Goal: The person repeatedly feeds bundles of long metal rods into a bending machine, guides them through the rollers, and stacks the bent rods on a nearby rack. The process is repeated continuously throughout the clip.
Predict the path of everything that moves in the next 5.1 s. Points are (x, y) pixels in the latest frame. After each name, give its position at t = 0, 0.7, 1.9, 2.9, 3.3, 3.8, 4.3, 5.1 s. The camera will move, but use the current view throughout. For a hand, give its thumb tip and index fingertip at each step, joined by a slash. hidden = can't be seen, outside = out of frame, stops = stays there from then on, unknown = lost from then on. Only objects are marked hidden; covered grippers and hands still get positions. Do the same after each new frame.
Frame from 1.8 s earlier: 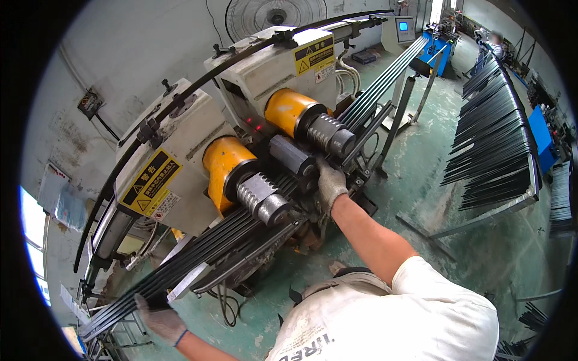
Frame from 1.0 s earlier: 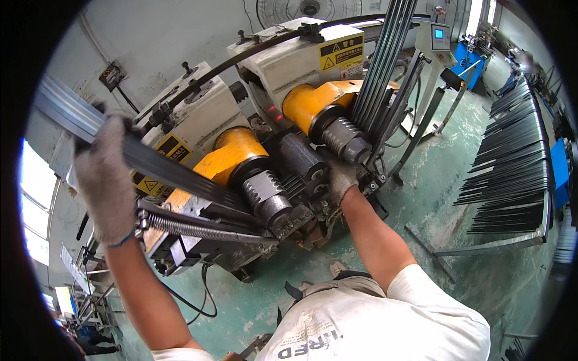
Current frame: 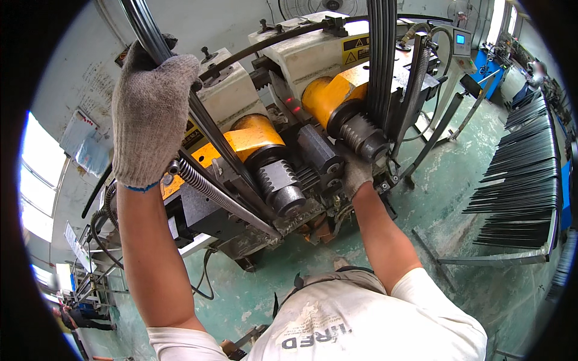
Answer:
bundle of dark metal rods: (309, 179) (307, 179) (308, 178) (330, 305) outside hidden hidden hidden
left hand: (183, 76)/(184, 65) (162, 64)/(172, 42) (153, 141)/(177, 110) outside unknown
right hand: (340, 146)/(343, 137) (341, 142)/(344, 136) (340, 161)/(339, 151) (342, 215)/(338, 200) outside unknown

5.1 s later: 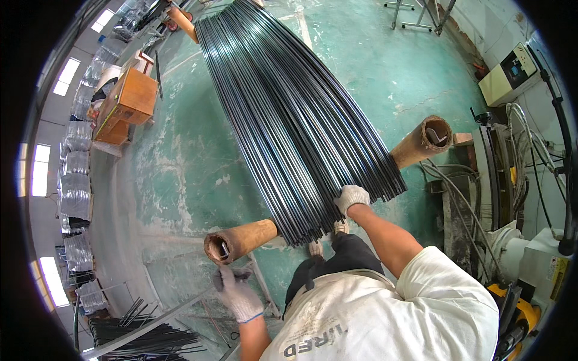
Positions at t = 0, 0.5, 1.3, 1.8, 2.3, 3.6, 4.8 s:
bundle of dark metal rods: hidden (286, 110) (313, 181) (372, 260) (473, 329) (500, 320) (500, 325)
left hand: (225, 265)/(230, 266) (286, 247)/(286, 246) (311, 206)/(318, 209) (375, 221)/(378, 228) (515, 284)/(517, 276) (530, 226)/(529, 232) (524, 254)/(522, 257)
right hand: (336, 199)/(346, 197) (333, 200)/(341, 196) (368, 318)/(379, 315) (397, 356)/(402, 352) (447, 359)/(454, 354) (487, 352)/(491, 346) (457, 344)/(454, 340)

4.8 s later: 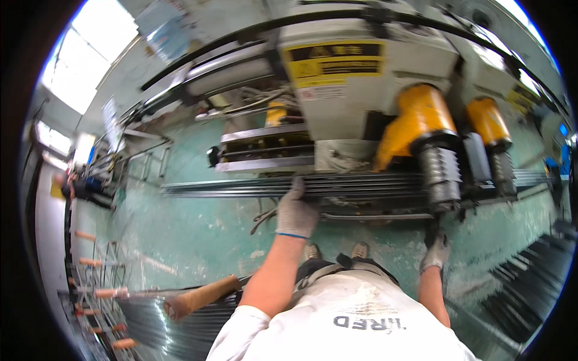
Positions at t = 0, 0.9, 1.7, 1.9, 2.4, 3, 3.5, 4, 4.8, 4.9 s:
bundle of dark metal rods: (415, 186) (401, 186) (430, 196) (418, 210) (454, 210) (458, 187) (454, 186) (474, 188) (466, 186) (466, 186)
left hand: (294, 178)/(305, 171) (165, 189)/(169, 182) (158, 199)/(170, 190) (194, 212)/(205, 206) (286, 217)/(283, 205) (246, 195)/(259, 183) (205, 158)/(220, 146) outside (522, 59)/(502, 33) (513, 48)/(492, 27)
right hand: (442, 229)/(437, 228) (402, 248)/(400, 250) (388, 238)/(388, 243) (397, 234)/(397, 237) (417, 232)/(419, 232) (470, 206)/(468, 201) (482, 181)/(475, 176) (480, 166)/(477, 163) stops

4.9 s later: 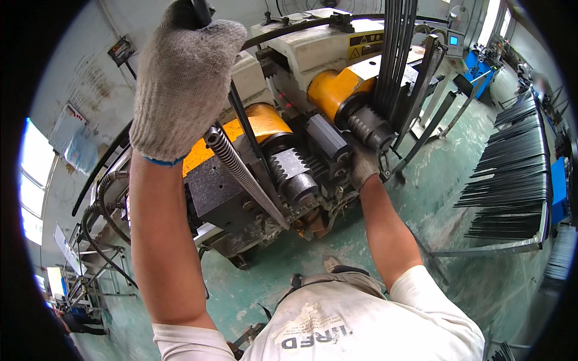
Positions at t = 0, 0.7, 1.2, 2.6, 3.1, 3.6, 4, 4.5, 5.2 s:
bundle of dark metal rods: (319, 169) (318, 168) (318, 168) (317, 170) (337, 177) (285, 356) hidden hidden hidden
left hand: (230, 37)/(215, 36) (231, 30)/(215, 37) (205, 53)/(211, 44) (161, 97)/(189, 73) (199, 116)/(194, 113) unknown
right hand: (347, 136)/(347, 134) (346, 137)/(347, 133) (346, 136)/(348, 131) (343, 150)/(342, 145) (351, 150)/(340, 152) (260, 253)/(253, 235) unknown

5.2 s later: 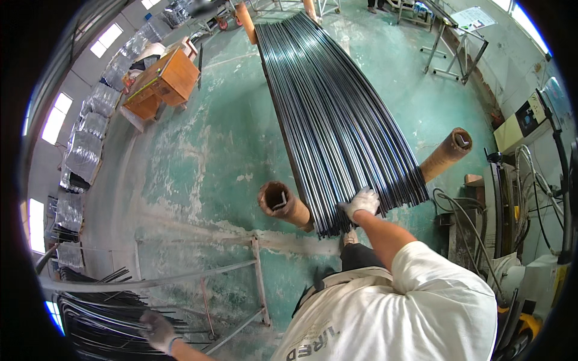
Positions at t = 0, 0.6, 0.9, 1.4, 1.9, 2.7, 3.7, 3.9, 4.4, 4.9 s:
bundle of dark metal rods: hidden hidden hidden (347, 149) (340, 131) (374, 237) (498, 324) (504, 329) (501, 339) (502, 334)
left hand: (142, 318)/(142, 309) (266, 191)/(260, 188) (322, 209)/(318, 205) (342, 213)/(341, 214) (327, 239)/(326, 237) (359, 190)/(368, 194) (536, 246)/(537, 245) (547, 194)/(546, 199) (531, 223)/(530, 231) (534, 224)/(534, 230)
right hand: (348, 202)/(375, 190) (358, 199)/(366, 195) (359, 192)/(364, 191) (382, 249)/(387, 253) (362, 210)/(363, 208) (393, 357)/(394, 356) outside outside outside outside

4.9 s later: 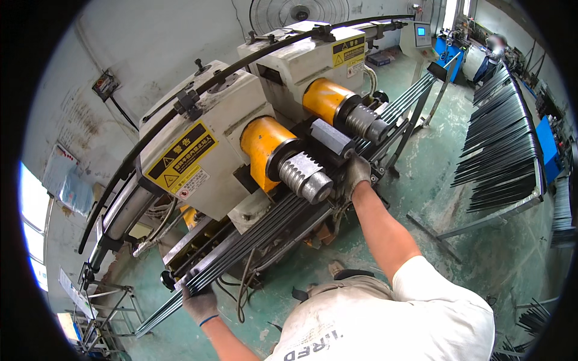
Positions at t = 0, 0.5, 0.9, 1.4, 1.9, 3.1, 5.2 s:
bundle of dark metal rods: (303, 203) (337, 178) (311, 199) (291, 211) (293, 208) (359, 185) (332, 160)
left hand: (182, 282)/(185, 275) (202, 269)/(205, 259) (199, 278)/(202, 267) (167, 305)/(169, 296) (143, 328)/(145, 318) (224, 292)/(226, 283) (202, 63)/(189, 66)
right hand: (349, 149)/(341, 150) (368, 164)/(360, 165) (374, 190)/(372, 190) (370, 218)/(369, 221) (389, 251)/(386, 250) (370, 217)/(370, 217) (339, 136)/(335, 134)

